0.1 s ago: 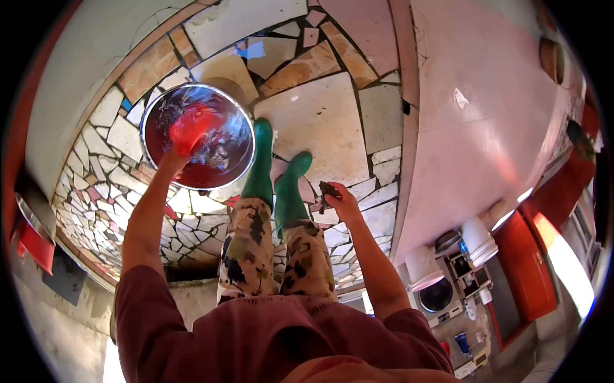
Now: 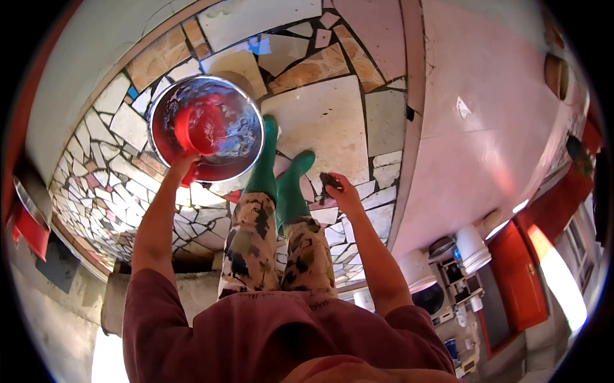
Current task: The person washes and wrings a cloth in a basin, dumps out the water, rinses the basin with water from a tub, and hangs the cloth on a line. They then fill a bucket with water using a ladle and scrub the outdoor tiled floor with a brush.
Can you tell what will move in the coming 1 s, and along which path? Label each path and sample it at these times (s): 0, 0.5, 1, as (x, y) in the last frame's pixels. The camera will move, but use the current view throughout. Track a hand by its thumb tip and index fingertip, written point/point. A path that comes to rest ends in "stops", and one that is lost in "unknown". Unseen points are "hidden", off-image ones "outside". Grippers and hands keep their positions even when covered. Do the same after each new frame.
red plastic ladle: (200, 129) (202, 123) (278, 109)
small dark scouring cloth: (329, 183) (313, 131) (296, 70)
left hand: (198, 156)/(198, 156) (215, 156)/(214, 157) (310, 157)/(303, 158)
right hand: (327, 188)/(330, 175) (321, 125)/(318, 118) (302, 60)/(297, 61)

